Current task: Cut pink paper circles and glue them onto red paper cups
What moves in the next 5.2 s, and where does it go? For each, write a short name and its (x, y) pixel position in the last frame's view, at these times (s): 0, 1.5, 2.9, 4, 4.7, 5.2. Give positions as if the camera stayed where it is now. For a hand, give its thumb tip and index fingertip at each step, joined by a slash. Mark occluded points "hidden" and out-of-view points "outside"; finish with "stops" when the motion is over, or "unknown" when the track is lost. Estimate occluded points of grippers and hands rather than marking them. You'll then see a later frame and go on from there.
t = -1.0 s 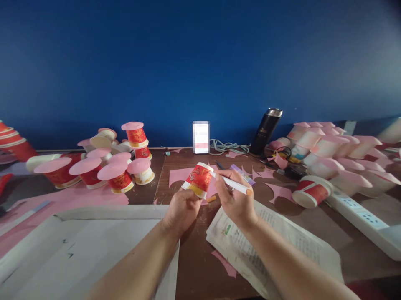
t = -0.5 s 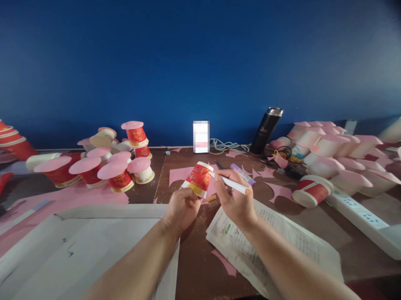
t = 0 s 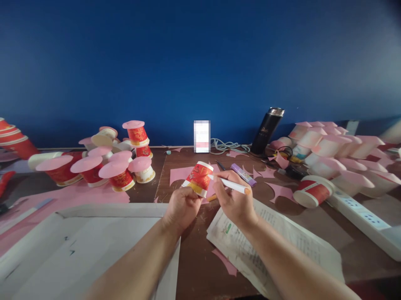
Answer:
red paper cup: (199, 179) hidden (199, 178) (198, 177) (208, 175) (199, 175)
white marker with orange end: (233, 185) (233, 185) (233, 185) (241, 183) (240, 177) (240, 172)
right hand: (217, 180)/(215, 179) (218, 179)/(215, 175) (217, 179)/(215, 175) (227, 171)/(223, 162) (219, 168)/(213, 166) (232, 167)/(229, 155)

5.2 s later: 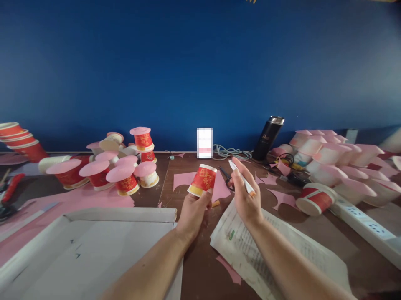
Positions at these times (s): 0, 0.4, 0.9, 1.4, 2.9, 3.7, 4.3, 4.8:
white marker with orange end: (243, 178) (241, 193) (239, 191) (237, 192) (239, 189) stops
right hand: (235, 173)/(233, 162) (226, 185)/(223, 178) (223, 185)/(221, 179) (222, 187)/(219, 182) (225, 184)/(223, 178) stops

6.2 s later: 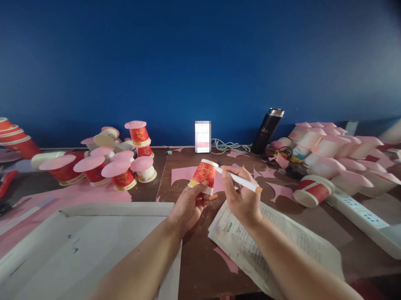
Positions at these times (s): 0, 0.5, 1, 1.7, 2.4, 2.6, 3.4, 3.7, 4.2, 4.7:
left hand: (207, 183)/(206, 185) (208, 184)/(207, 186) (206, 183)/(203, 186) (203, 182)/(200, 183) stops
right hand: (225, 174)/(223, 169) (224, 174)/(222, 170) (224, 174)/(221, 170) (224, 174)/(222, 170) (223, 175)/(220, 172) (223, 177)/(219, 174) (220, 180)/(218, 176) (219, 179)/(216, 175) (221, 178)/(219, 175) (224, 175)/(222, 170)

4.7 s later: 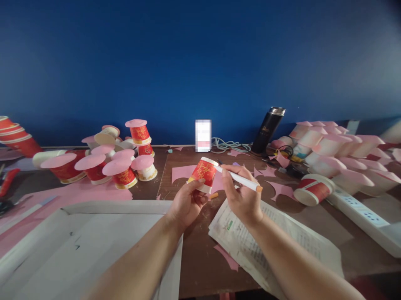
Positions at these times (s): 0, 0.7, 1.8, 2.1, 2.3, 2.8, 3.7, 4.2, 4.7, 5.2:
red paper cup: (204, 173) (204, 173) (201, 171) (201, 170) (201, 169) (203, 168) (199, 164) (206, 164) (210, 166) (200, 163)
white marker with orange end: (241, 179) (240, 179) (242, 174) (230, 173) (223, 177) (224, 175) (230, 185) (226, 172) (227, 173) (229, 181)
left hand: (204, 181)/(200, 183) (205, 181)/(202, 183) (201, 179)/(197, 180) (202, 178)/(200, 180) (203, 179)/(202, 178) (214, 184)/(216, 181) (203, 176)/(208, 182) (210, 179)/(215, 181) (206, 178)/(208, 179) (202, 176)/(204, 178)
right hand: (226, 173)/(223, 168) (225, 174)/(222, 171) (230, 167)/(227, 159) (222, 166)/(219, 163) (213, 174)/(211, 166) (214, 171)/(208, 168) (217, 180)/(214, 166) (219, 168)/(220, 165) (216, 168)/(219, 166) (219, 178)/(213, 168)

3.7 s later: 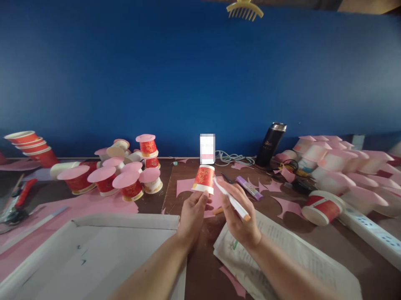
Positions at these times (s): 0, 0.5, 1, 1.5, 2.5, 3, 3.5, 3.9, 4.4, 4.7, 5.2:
red paper cup: (204, 179) (210, 180) (215, 181) (205, 179) stops
white marker with orange end: (234, 203) (230, 188) (231, 189) (234, 199) (232, 197) (236, 194) (239, 191) (239, 196) (235, 195) (241, 194) (238, 192)
left hand: (208, 191)/(212, 197) (215, 195)/(220, 197) (210, 194)/(212, 195) (207, 192)/(209, 194) (208, 192)/(210, 193) (206, 192)/(208, 193) (203, 192)/(205, 192) (204, 192)/(205, 192) (205, 192)/(205, 193) (202, 192)/(203, 192) (200, 192)/(201, 192)
right hand: (222, 197)/(218, 183) (223, 184)/(224, 180) (220, 184)/(223, 181) (224, 194)/(218, 184) (221, 195)/(214, 189) (224, 191)/(220, 191) (225, 190)/(220, 191) (225, 193)/(219, 190) (222, 194)/(216, 192) (225, 192)/(220, 191) (224, 191)/(219, 192)

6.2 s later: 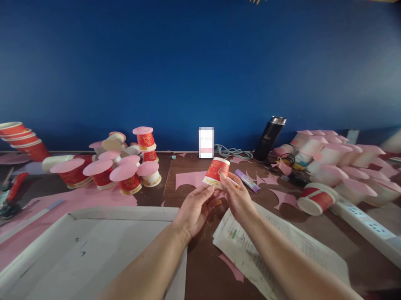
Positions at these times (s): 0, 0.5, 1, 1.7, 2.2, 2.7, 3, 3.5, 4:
red paper cup: (216, 172) (207, 172) (207, 172) (206, 171) (207, 169) (176, 156) (187, 161) (217, 175) (232, 172)
white marker with orange end: (243, 176) (243, 176) (233, 183) (245, 180) (238, 181) (242, 179) (235, 181) (234, 179) (248, 174)
left hand: (212, 187)/(214, 185) (208, 186)/(209, 186) (207, 185)/(207, 185) (205, 183)/(203, 185) (206, 183)/(205, 181) (176, 174)/(174, 174) (183, 178)/(180, 176) (208, 187)/(208, 186) (211, 205)/(218, 201)
right hand: (223, 175)/(221, 172) (233, 174)/(233, 167) (222, 184)/(217, 181) (237, 175)/(236, 168) (230, 175)/(230, 170) (232, 173)/(232, 169) (227, 176)/(227, 172) (219, 182)/(231, 167) (232, 172)/(246, 163)

